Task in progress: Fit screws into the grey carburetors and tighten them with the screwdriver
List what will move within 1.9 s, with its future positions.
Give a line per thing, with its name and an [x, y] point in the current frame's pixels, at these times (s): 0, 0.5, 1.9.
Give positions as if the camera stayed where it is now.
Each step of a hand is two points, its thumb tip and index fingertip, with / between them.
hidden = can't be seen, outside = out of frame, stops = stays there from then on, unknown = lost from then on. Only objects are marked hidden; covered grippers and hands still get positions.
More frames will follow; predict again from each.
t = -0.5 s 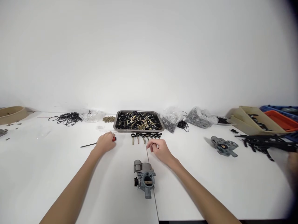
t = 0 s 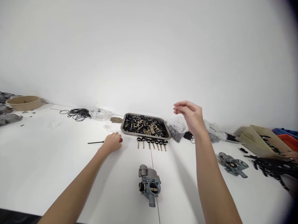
red-handled screwdriver: [105, 142] [106, 142] [118, 133]
right hand: [180, 109]/[175, 106] [161, 120]/[158, 119] [157, 124]/[156, 124]

